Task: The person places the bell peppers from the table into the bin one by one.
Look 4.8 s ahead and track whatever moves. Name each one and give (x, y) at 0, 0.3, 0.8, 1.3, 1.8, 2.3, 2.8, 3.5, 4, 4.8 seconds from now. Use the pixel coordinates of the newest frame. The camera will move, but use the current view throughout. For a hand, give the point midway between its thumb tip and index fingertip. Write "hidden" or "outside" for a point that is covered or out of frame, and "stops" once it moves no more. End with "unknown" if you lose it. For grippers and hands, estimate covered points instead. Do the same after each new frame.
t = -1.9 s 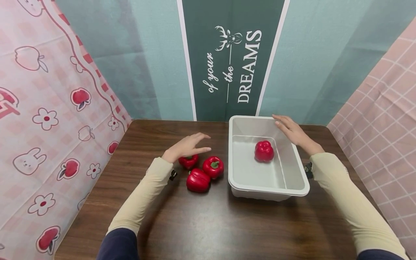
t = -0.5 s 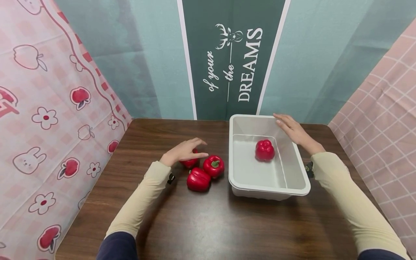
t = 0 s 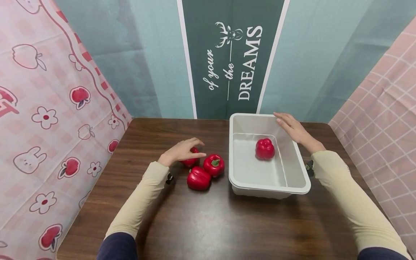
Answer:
red bell pepper: (190, 157) (190, 157) (191, 156) (191, 155) (192, 154) (194, 151) (196, 150) (199, 148) (202, 146) (207, 145)
left hand: (207, 151) (204, 153) (203, 155) (202, 157) (203, 156) (205, 152) (207, 151) (210, 150) (212, 149) (218, 146)

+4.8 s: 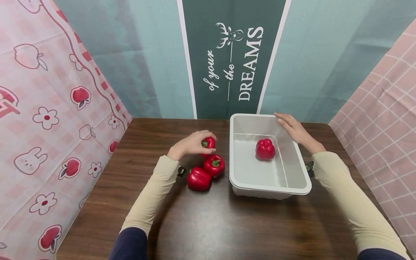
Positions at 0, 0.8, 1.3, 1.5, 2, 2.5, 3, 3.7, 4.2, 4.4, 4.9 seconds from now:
red bell pepper: (207, 145) (210, 142) (211, 140) (212, 139) (213, 138) (214, 137) (215, 136) (216, 134) (217, 132) stops
left hand: (218, 147) (221, 144) (222, 142) (223, 142) (224, 141) (225, 140) (226, 138) (227, 136) (229, 134) stops

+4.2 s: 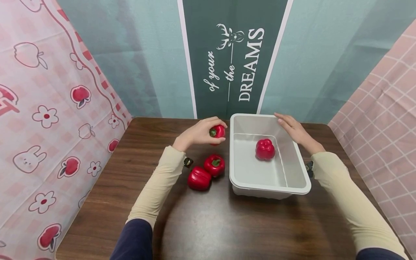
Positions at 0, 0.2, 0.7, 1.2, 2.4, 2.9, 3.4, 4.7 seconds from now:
red bell pepper: (217, 132) (218, 132) (219, 131) (220, 130) (223, 128) (226, 129) (228, 128) (232, 127)
left hand: (229, 135) (229, 134) (230, 134) (232, 133) (235, 131) (238, 131) (240, 131) (244, 130)

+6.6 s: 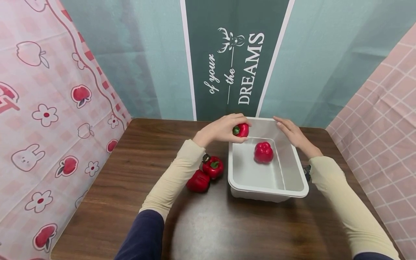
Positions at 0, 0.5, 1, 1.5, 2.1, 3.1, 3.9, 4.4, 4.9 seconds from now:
red bell pepper: (240, 131) (243, 131) (244, 133) (245, 133) (247, 134) (248, 135) stops
left hand: (253, 134) (256, 135) (257, 136) (258, 136) (261, 137) (261, 139) stops

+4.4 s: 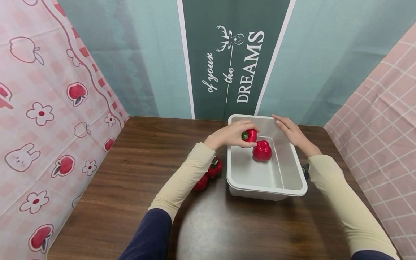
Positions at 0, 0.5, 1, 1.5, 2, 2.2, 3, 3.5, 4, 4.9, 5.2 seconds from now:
red bell pepper: (249, 136) (249, 136) (248, 138) (246, 143) (241, 153) stops
left hand: (262, 140) (262, 141) (261, 142) (259, 146) (257, 144) (256, 144) (251, 144) (249, 143) (247, 143) (243, 142) (242, 142)

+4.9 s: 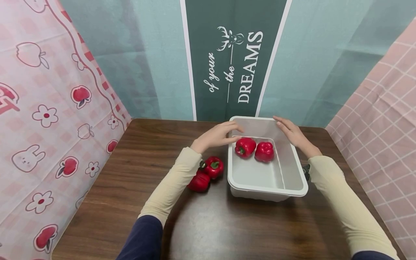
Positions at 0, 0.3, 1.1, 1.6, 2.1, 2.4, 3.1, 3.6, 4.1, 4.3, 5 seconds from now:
left hand: (246, 137) (246, 137) (243, 137) (240, 137) (238, 138) (237, 138) (233, 139) (232, 140) (231, 142) (231, 143) (231, 146)

